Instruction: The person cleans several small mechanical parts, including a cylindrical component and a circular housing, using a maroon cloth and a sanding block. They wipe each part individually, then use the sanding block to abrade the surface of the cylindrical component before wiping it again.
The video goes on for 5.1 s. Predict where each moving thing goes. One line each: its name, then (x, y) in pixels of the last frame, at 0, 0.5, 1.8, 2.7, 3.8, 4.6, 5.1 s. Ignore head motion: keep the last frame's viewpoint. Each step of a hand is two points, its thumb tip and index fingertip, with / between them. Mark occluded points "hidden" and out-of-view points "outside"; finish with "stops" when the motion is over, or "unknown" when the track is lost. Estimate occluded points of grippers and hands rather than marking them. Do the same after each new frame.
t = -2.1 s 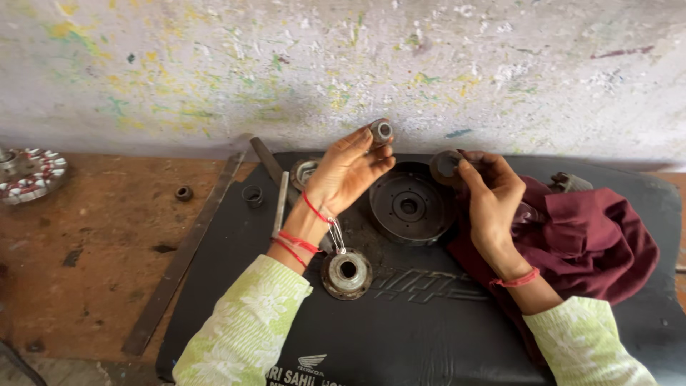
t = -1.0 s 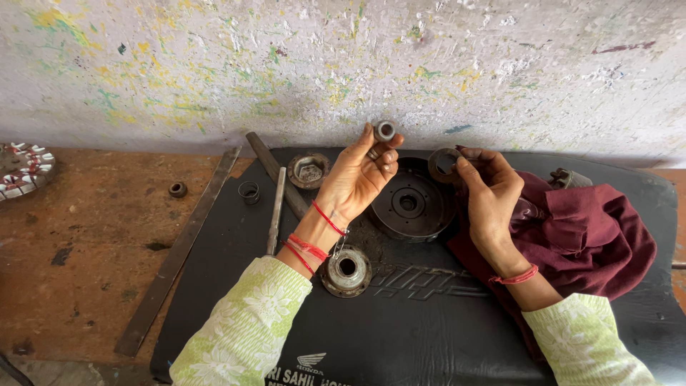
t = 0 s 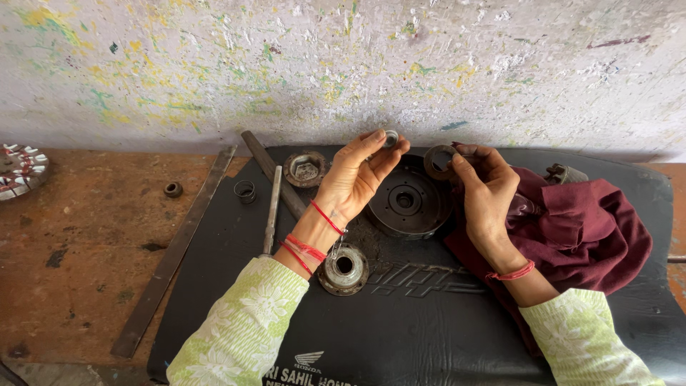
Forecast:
small metal cylindrical bushing: (388, 139) (385, 140) (411, 199) stops
dark flat metal washer: (441, 163) (441, 162) (447, 171) (446, 170) (409, 201) stops
left hand: (379, 136)/(385, 135) (371, 133)/(377, 139) (408, 210)/(409, 192) (405, 207)/(401, 205) (397, 179)/(395, 153) (394, 208)/(395, 191) (394, 208)/(395, 192)
right hand: (459, 157)/(459, 150) (459, 156)/(461, 149) (462, 162)/(458, 150) (461, 160)/(457, 151) (418, 191)/(420, 180) (415, 216)/(413, 187) (415, 216)/(411, 188)

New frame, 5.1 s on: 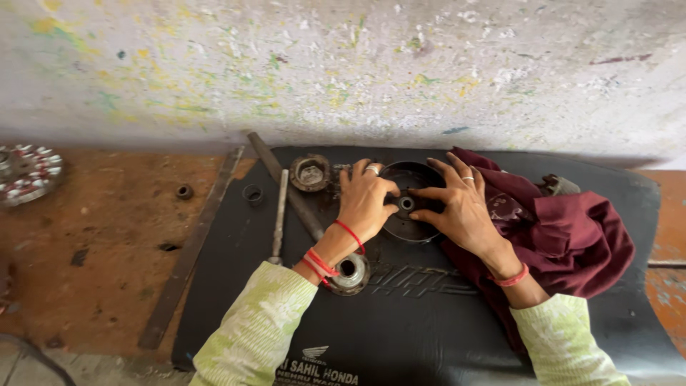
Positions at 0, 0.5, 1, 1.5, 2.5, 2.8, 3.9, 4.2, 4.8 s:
small coil spring: (252, 194) (309, 185) (375, 176) (452, 164) (506, 174) hidden hidden hidden hidden
maroon cloth: (543, 233) (543, 233) (543, 233) (536, 244) (550, 238) (538, 241) stops
left hand: (396, 210)/(397, 195) (266, 181)/(262, 165) (265, 192)/(257, 176) (439, 157)/(445, 155) (518, 220)/(500, 163) (489, 197)/(482, 168) (478, 197)/(471, 172) (481, 196)/(482, 172) (501, 166)/(491, 175)
right hand: (415, 218)/(412, 192) (443, 173)/(445, 162) (457, 171)/(457, 160) (482, 193)/(497, 174) (521, 164)/(512, 186) (512, 173)/(502, 165) (490, 186)/(484, 164) (493, 182)/(494, 171) (491, 187)/(514, 155)

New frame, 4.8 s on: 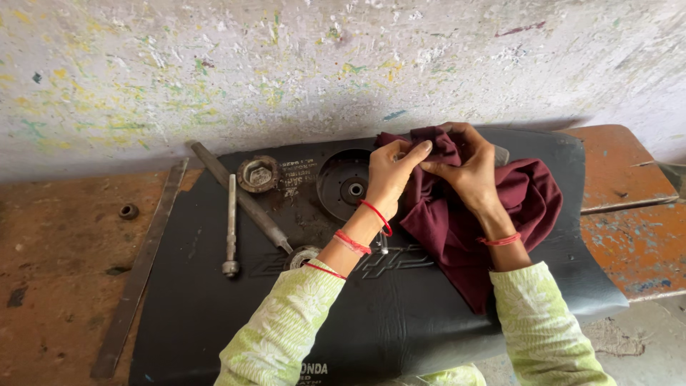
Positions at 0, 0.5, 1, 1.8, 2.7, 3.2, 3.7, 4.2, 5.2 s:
left hand: (429, 145)/(423, 154) (417, 151)/(412, 153) (411, 148)/(408, 146) (422, 158)/(419, 151) (412, 150)/(415, 146) (408, 149)/(407, 149) (418, 156)/(416, 158) (420, 160)/(422, 154) (413, 155)/(417, 154)
right hand: (424, 165)/(439, 132) (413, 170)/(428, 146) (412, 171)/(422, 143) (432, 152)/(434, 143) (411, 168)/(428, 129) (422, 167)/(423, 140) (433, 159)/(429, 152) (450, 141)/(448, 138) (424, 158)/(427, 150)

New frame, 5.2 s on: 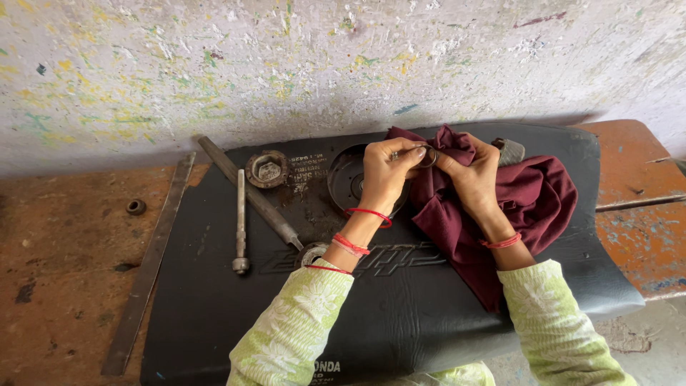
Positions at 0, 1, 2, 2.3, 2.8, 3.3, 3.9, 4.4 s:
small coil spring: (426, 157) (427, 153) (422, 146) (424, 146) (440, 156) (441, 153) (428, 160) (427, 179)
left hand: (423, 150)/(426, 149) (421, 147)/(410, 144) (416, 147)/(414, 134) (424, 153)/(422, 138) (441, 165)/(440, 147) (420, 151)/(420, 132) (428, 163)/(422, 150) (427, 182)/(426, 173)
right hand: (433, 153)/(437, 144) (463, 154)/(451, 140) (479, 142)/(461, 128) (433, 157)/(434, 142) (455, 151)/(452, 145) (467, 142)/(458, 135) (443, 147)/(448, 142) (427, 166)/(435, 159)

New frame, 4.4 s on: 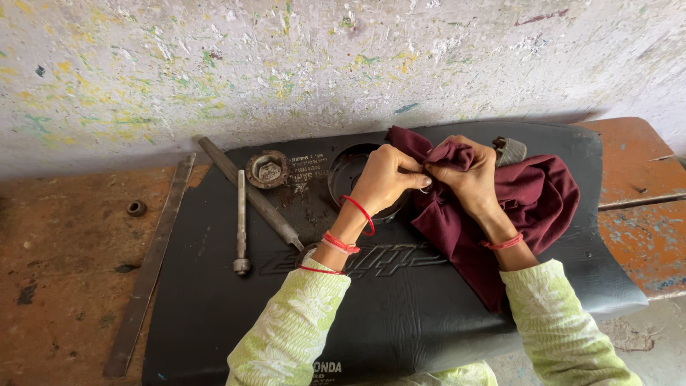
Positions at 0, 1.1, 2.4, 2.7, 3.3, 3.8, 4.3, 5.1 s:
small coil spring: (427, 179) (432, 152) (428, 150) (411, 142) (380, 128) (417, 151) (393, 141) (356, 176)
left hand: (426, 182)/(425, 173) (434, 153)/(429, 136) (415, 149)/(427, 139) (408, 151)/(423, 137) (371, 122)/(378, 111) (416, 151)/(418, 152) (379, 137)/(381, 133) (349, 166)/(352, 166)
right hand: (427, 166)/(434, 159) (449, 141)/(453, 138) (443, 144)/(450, 137) (441, 149)/(449, 139) (464, 133)/(467, 131) (445, 154)/(447, 133) (456, 139)/(465, 132) (367, 184)/(364, 168)

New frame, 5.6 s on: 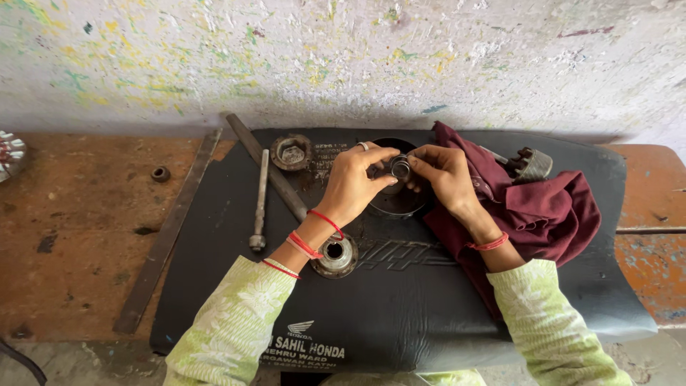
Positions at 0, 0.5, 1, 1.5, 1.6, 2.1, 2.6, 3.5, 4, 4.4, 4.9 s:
round flanged metal cap: (290, 152) (290, 152) (290, 152) (290, 152) (290, 152) (290, 152) (295, 148) (313, 117) (291, 140) (287, 147) (281, 158)
left hand: (395, 179)/(398, 151) (390, 169)/(385, 162) (364, 146)/(371, 142) (368, 153)/(373, 148) (368, 154)/(374, 149) (281, 117)/(252, 58) (307, 171)/(291, 111) (286, 94)/(323, 107) (308, 152)/(271, 102) (317, 165)/(293, 127) (317, 274)/(346, 237)
right hand: (411, 159)/(405, 161) (405, 177)/(397, 142) (394, 188)/(388, 161) (392, 189)/(388, 161) (392, 188)/(389, 161) (437, 140)/(432, 125) (461, 135)/(457, 123) (456, 134)/(456, 125) (443, 143)/(444, 133) (449, 134)/(452, 135) (450, 183)/(451, 150)

